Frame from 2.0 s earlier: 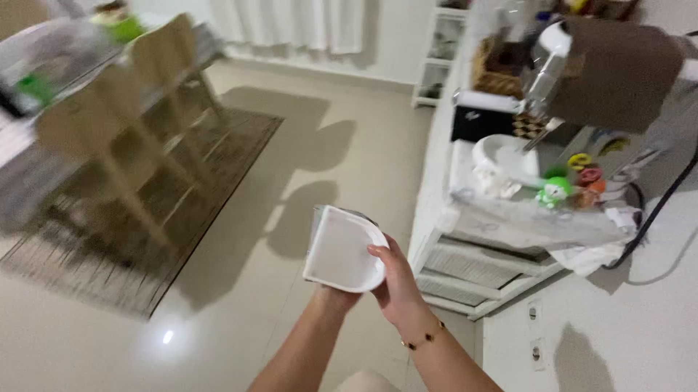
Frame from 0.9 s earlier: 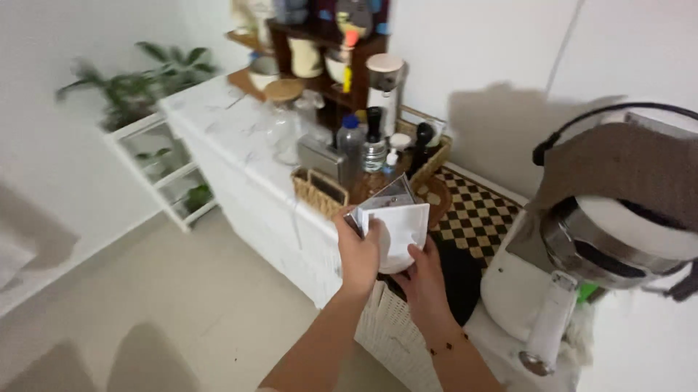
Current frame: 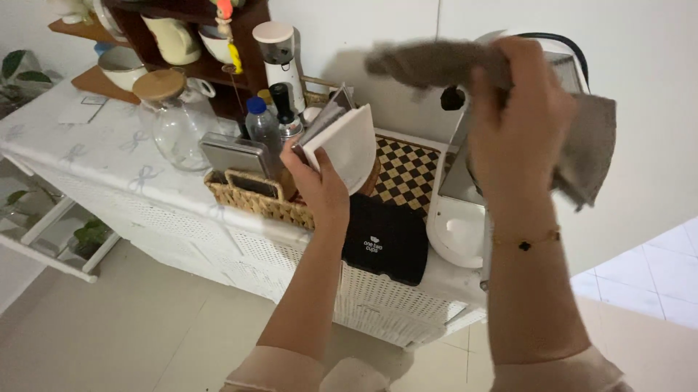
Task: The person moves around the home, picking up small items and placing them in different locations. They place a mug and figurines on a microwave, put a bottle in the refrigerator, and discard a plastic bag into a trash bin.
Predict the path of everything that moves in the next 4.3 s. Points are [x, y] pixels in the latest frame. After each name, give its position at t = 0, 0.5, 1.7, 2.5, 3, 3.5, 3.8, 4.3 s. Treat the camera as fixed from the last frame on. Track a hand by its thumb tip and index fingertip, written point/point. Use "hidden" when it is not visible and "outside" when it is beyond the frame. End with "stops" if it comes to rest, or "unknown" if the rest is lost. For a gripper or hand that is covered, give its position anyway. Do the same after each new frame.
white drip tray with metal grate: [340, 147] [308, 126] [329, 73] [364, 83] [381, 118] [394, 128] stops
brown cloth: [513, 93] [381, 136] [385, 149] [383, 116] [371, 138] stops
left hand: [316, 146]/[299, 135] [290, 130]/[278, 116] [321, 84]/[312, 68] [358, 103]/[358, 79] [388, 157]/[399, 127] [379, 218]/[397, 193] [405, 211]/[423, 181] [431, 236]/[448, 218]
right hand: [478, 63]/[486, 59] [415, 92]/[424, 97] [364, 171]/[356, 150] [374, 157]/[370, 137] [404, 154]/[411, 149] [412, 192]/[416, 185] [436, 209]/[437, 199] [495, 244]/[506, 225]

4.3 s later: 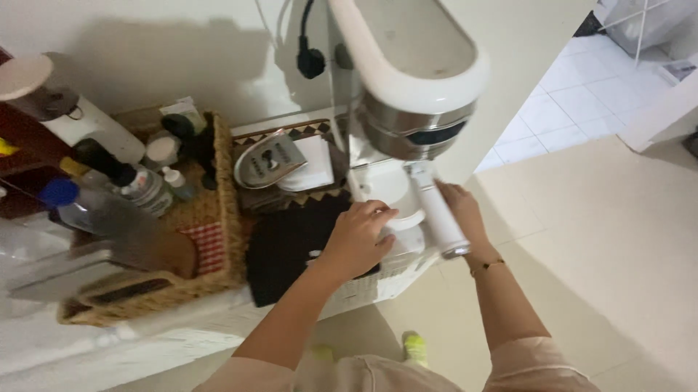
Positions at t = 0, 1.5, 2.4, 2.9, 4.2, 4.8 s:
green cat figurine: hidden hidden [314, 293] outside [267, 199] [224, 194]
orange doll figurine: hidden [327, 167] [346, 293] [177, 369] [291, 200] [253, 197]
crumpled white tissue: hidden hidden [393, 281] [242, 349] [281, 50] [271, 147]
left hand: [393, 241]/[395, 214] [356, 218]/[327, 187] [323, 309]/[290, 275] outside/[126, 384] [306, 217]/[262, 179] [263, 204]/[217, 171]
right hand: [434, 204]/[433, 183] [332, 183]/[316, 160] [347, 305]/[334, 295] [166, 379]/[152, 347] [293, 66]/[285, 53] [284, 155]/[271, 154]

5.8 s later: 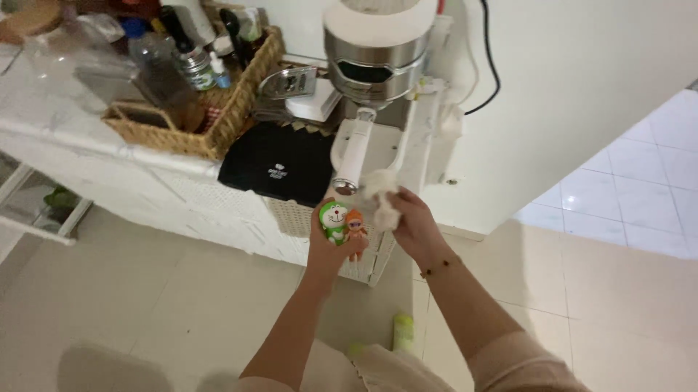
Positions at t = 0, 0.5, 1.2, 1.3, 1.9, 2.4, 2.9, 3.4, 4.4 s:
green cat figurine: [334, 221] [572, 268] outside outside outside [637, 50] [494, 0] [356, 22] [111, 48]
orange doll figurine: [354, 232] [551, 287] outside outside outside [609, 80] [476, 27] [362, 21] outside
crumpled white tissue: [382, 199] [586, 291] outside outside outside [646, 99] [498, 47] [371, 53] [129, 65]
left hand: [364, 240]/[334, 198] [569, 314]/[550, 234] outside outside outside [614, 67]/[589, 65] [487, 24]/[465, 20] [347, 58]/[321, 59] [129, 112]/[99, 133]
right hand: [380, 200]/[379, 188] [609, 287]/[589, 253] outside outside outside [632, 71]/[615, 71] [490, 15]/[476, 26] [350, 41]/[342, 48] [119, 73]/[101, 78]

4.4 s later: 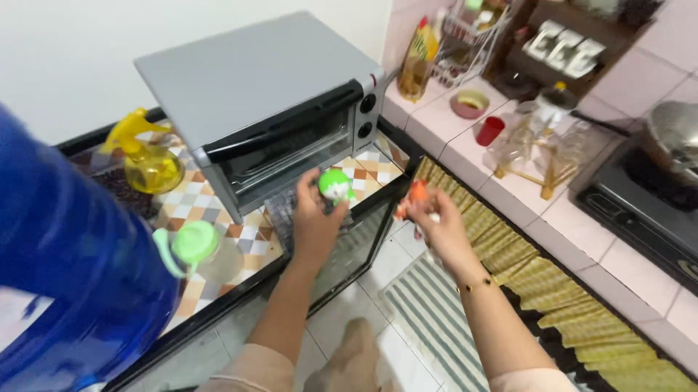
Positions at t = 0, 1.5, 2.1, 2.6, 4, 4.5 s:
green cat figurine: [335, 187] [276, 71] [387, 24] [387, 24] hidden hidden
orange doll figurine: [411, 200] [316, 14] [402, 17] [402, 17] hidden hidden
crumpled white tissue: [430, 234] [337, 123] [399, 160] [505, 222] outside hidden
left hand: [348, 213]/[320, 184] [278, 120]/[240, 76] [351, 150]/[341, 129] [460, 205]/[453, 229] outside unknown
right hand: [408, 219]/[409, 204] [295, 92]/[295, 75] [402, 125]/[401, 151] [520, 185]/[509, 212] outside unknown

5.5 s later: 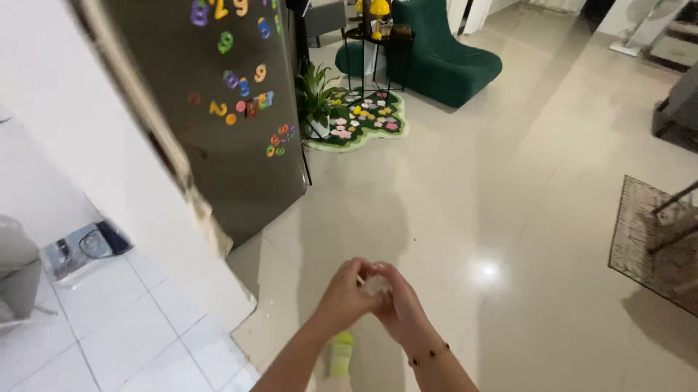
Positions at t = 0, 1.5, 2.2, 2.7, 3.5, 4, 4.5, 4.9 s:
crumpled white tissue: [374, 284] [419, 99] [396, 120] [391, 151] [360, 81] [354, 112] [356, 123] [356, 114]
olive knitted bag with buttons: hidden [383, 62] [383, 62] [383, 106] [365, 44] [360, 40] stops
white bottle with blue label: hidden hidden [366, 85] [366, 85] [366, 85] [366, 85] [329, 112] [344, 93]
left hand: [386, 302]/[374, 281] [417, 98]/[420, 103] [389, 111]/[393, 116] [387, 138]/[378, 153] [357, 66]/[343, 75] [343, 107]/[343, 112] [346, 119]/[346, 121] [349, 108]/[343, 112]
right hand: [384, 274]/[370, 278] [426, 104]/[418, 97] [401, 92]/[396, 92] [386, 119]/[381, 112] [369, 51]/[365, 58] [349, 85]/[344, 82] [334, 112]/[327, 107] [346, 90]/[344, 82]

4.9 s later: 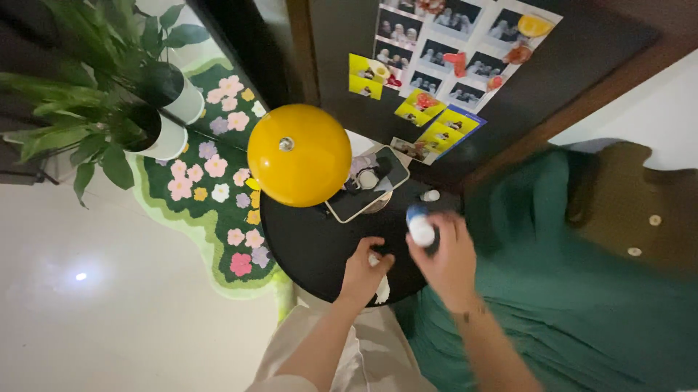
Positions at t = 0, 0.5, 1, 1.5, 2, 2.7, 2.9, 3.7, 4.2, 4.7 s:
crumpled white tissue: [381, 283] [335, 339] outside outside outside outside outside hidden hidden outside
white bottle with blue label: [420, 226] [363, 260] outside outside hidden hidden hidden hidden hidden hidden
left hand: [390, 256]/[381, 242] [358, 303]/[360, 279] outside outside unknown
right hand: [410, 236]/[431, 220] [358, 246]/[350, 229] outside outside unknown

